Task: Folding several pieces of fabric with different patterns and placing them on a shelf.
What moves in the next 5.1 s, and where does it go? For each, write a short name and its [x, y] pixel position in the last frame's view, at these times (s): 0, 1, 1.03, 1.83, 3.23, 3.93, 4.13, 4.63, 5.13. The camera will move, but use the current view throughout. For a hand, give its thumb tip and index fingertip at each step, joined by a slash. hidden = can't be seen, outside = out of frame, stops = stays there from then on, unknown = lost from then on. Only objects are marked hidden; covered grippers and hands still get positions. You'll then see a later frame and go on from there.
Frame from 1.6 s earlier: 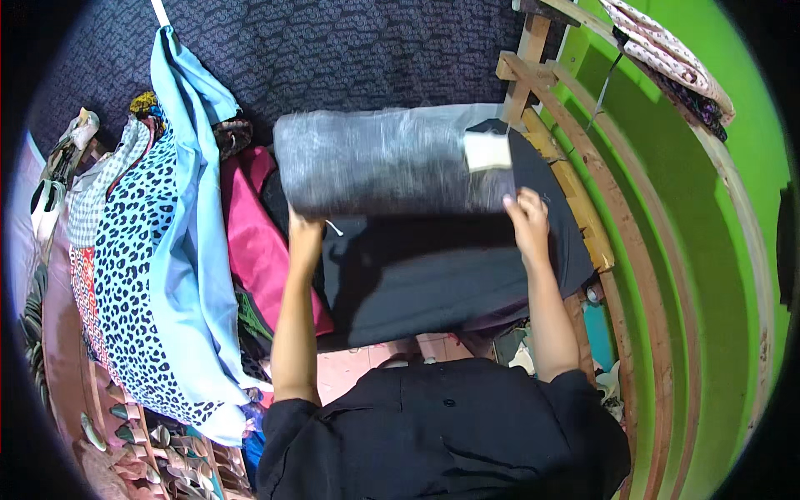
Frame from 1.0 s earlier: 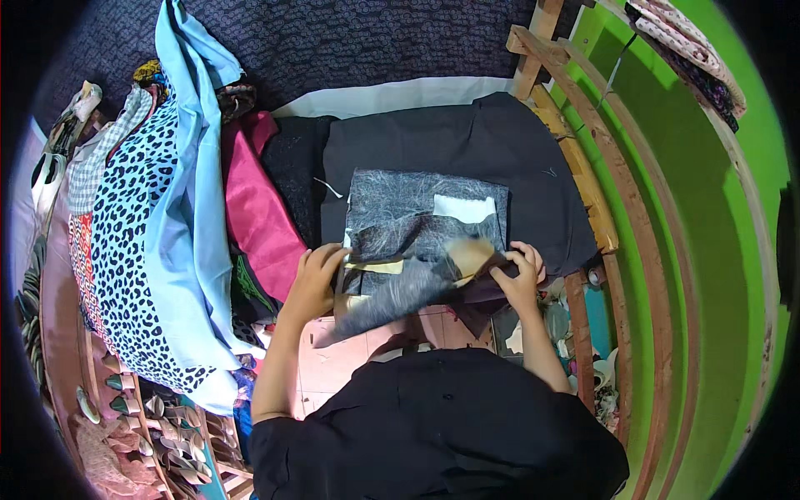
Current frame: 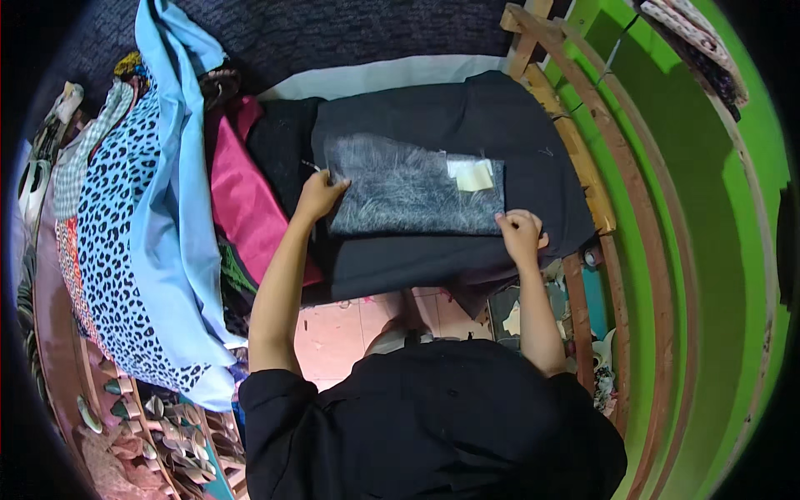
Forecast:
gray-blue mottled fabric: [415, 191] [418, 201] [418, 201] [417, 201] hidden [683, 22] [678, 9] stops
left hand: [341, 182]/[331, 183] [406, 199]/[402, 169] [406, 199]/[403, 169] [453, 241]/[460, 210] unknown
right hand: [496, 218]/[503, 227] [459, 198]/[464, 175] [459, 197]/[465, 175] [499, 217]/[506, 216] unknown

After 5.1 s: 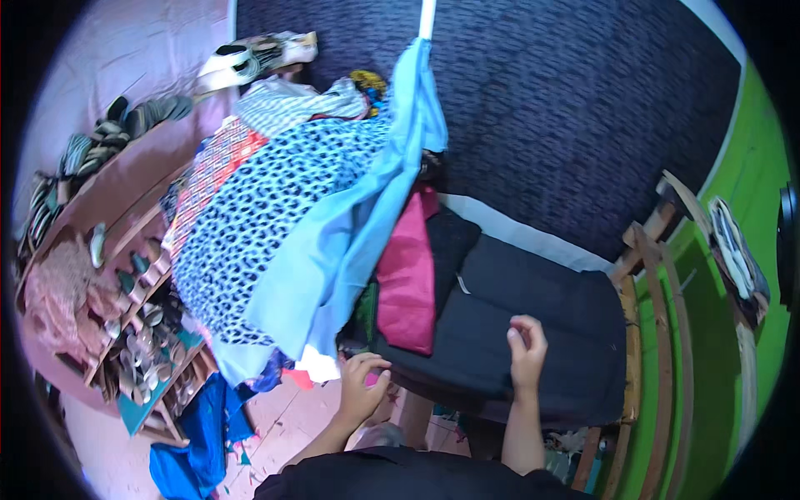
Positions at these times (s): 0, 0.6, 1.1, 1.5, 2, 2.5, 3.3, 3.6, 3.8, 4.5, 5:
blue leopard-print fabric: [300, 225] [300, 225] [287, 248] [301, 250] [314, 262] [327, 272] [364, 287] [380, 285] [389, 277] [405, 305] [428, 327]
left hand: [385, 375]/[385, 367] [273, 317]/[255, 296] [286, 356]/[282, 350] [235, 276]/[216, 252] [229, 279]/[230, 273] [264, 276]/[249, 246] [266, 260]/[265, 252] [310, 334]/[310, 330] [312, 376]/[313, 374] [305, 375]/[308, 366] [366, 344]/[352, 302]
right hand: [513, 334]/[514, 324] [347, 341]/[350, 332] [294, 342]/[308, 333] [346, 360]/[352, 360] [360, 367]/[367, 367] [344, 302]/[379, 292] [419, 329]/[431, 326] [419, 314]/[421, 318] [395, 282]/[416, 290] [433, 291]/[441, 292] [413, 417]/[421, 417]

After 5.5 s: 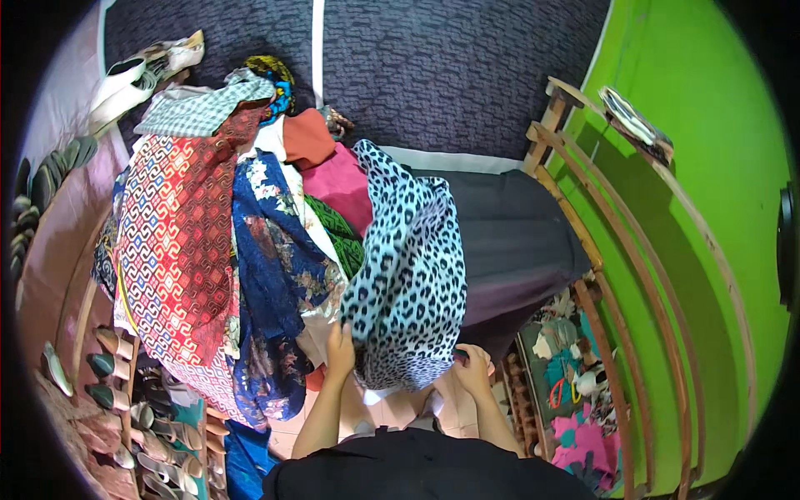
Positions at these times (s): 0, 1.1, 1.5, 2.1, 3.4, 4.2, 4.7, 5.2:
blue leopard-print fabric: [406, 275] [417, 393] [448, 427] [488, 453] [501, 459] [514, 404] [515, 382] [475, 410]
left hand: [347, 324]/[348, 316] [373, 396]/[369, 388] [382, 421]/[377, 417] [376, 416]/[364, 419] [524, 415]/[510, 403] [391, 410]/[376, 381] [223, 259]/[230, 223] [196, 370]/[195, 356]
right hand: [459, 362]/[456, 350] [428, 411]/[430, 403] [502, 440]/[513, 426] [581, 433]/[580, 427] [540, 409]/[540, 395] [643, 306]/[637, 292] [678, 261]/[679, 239] [594, 353]/[589, 343]

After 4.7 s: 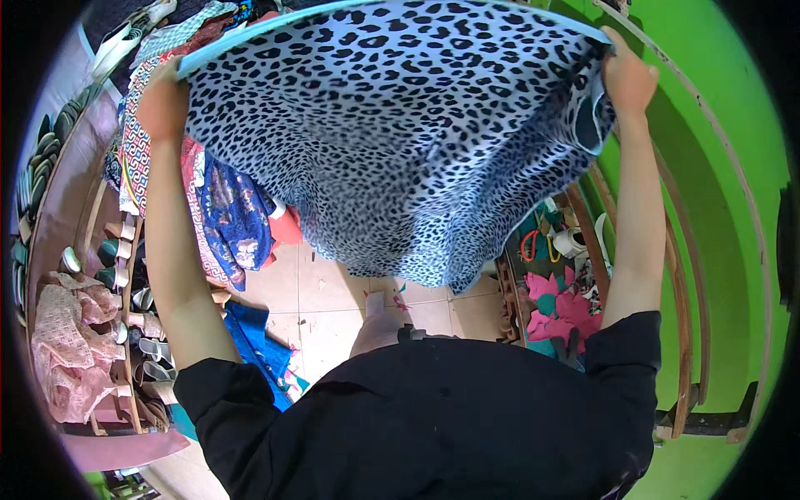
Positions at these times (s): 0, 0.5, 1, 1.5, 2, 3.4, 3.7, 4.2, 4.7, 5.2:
blue leopard-print fabric: [394, 137] [411, 228] [429, 239] [443, 205] [450, 230] [407, 271] [406, 256] [388, 222] [399, 204] [397, 203]
left hand: [177, 75]/[182, 54] [164, 188]/[166, 180] [403, 270]/[391, 242] [441, 276]/[430, 262] [296, 268]/[298, 254] [394, 228]/[399, 214] [380, 178]/[374, 178] [298, 113]/[293, 120] [281, 107]/[276, 121] [253, 112]/[254, 122]
right hand: [608, 53]/[602, 32] [541, 170]/[535, 160] [449, 186]/[447, 178] [487, 123]/[483, 119] [596, 170]/[589, 159] [395, 221]/[402, 206] [413, 249]/[423, 229] [490, 281]/[484, 251] [502, 223]/[521, 200] [525, 204]/[530, 191]

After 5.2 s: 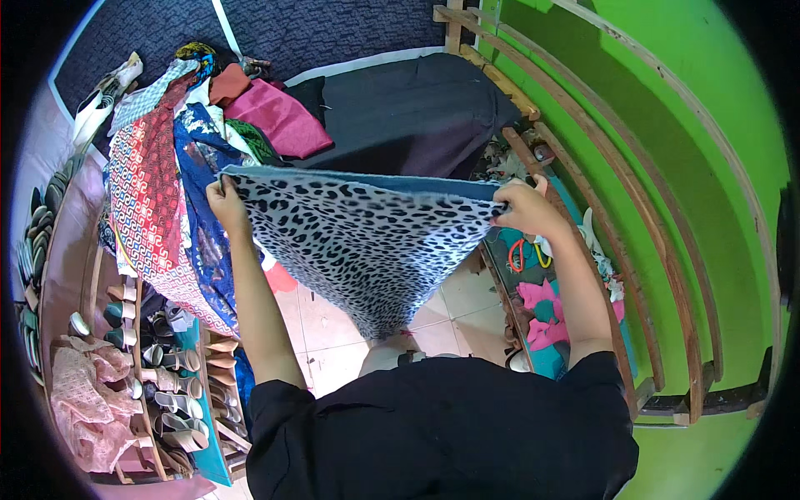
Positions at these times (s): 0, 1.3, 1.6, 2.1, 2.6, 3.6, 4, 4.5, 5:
blue leopard-print fabric: [369, 244] [339, 130] [353, 113] [353, 100] [345, 58] [360, 121] [355, 113] [366, 143] [370, 156]
left hand: [225, 173]/[228, 183] [201, 81]/[205, 67] [243, 79]/[241, 74] [248, 61]/[251, 63] [246, 12]/[250, 10] [313, 87]/[309, 88] [280, 162]/[275, 154] [300, 202]/[279, 205] unknown
right hand: [497, 222]/[501, 208] [472, 53]/[477, 53] [483, 20]/[487, 16] [478, 11]/[475, 12] outside [403, 70]/[405, 63] [464, 119]/[470, 109] [456, 162]/[476, 159] [486, 158]/[481, 166]

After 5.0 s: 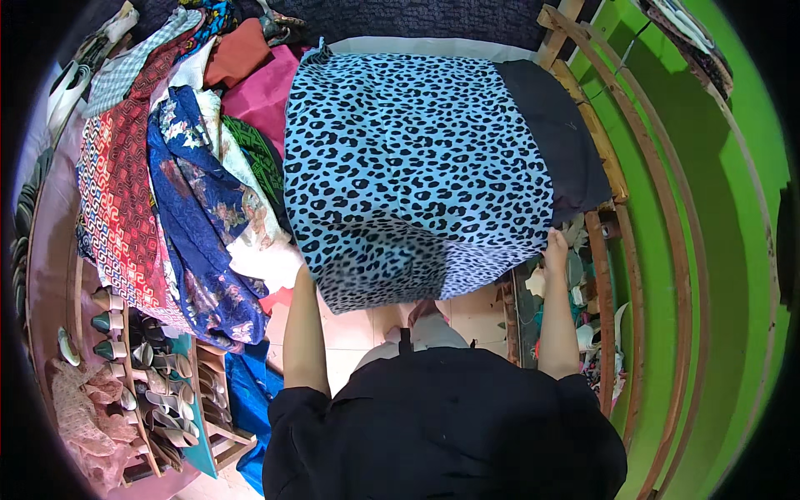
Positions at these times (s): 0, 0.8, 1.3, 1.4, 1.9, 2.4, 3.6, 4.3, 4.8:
blue leopard-print fabric: [415, 175] [405, 191] [412, 192] [410, 188] [414, 188] [416, 189] [418, 190] [414, 265] [424, 345]
right hand: [553, 227]/[544, 233] [541, 227]/[535, 228] [552, 223]/[552, 233] [545, 231]/[541, 236] [546, 248]/[539, 248] [530, 273]/[529, 273] [589, 236]/[581, 226] [575, 325]/[567, 327] [537, 416]/[531, 410]

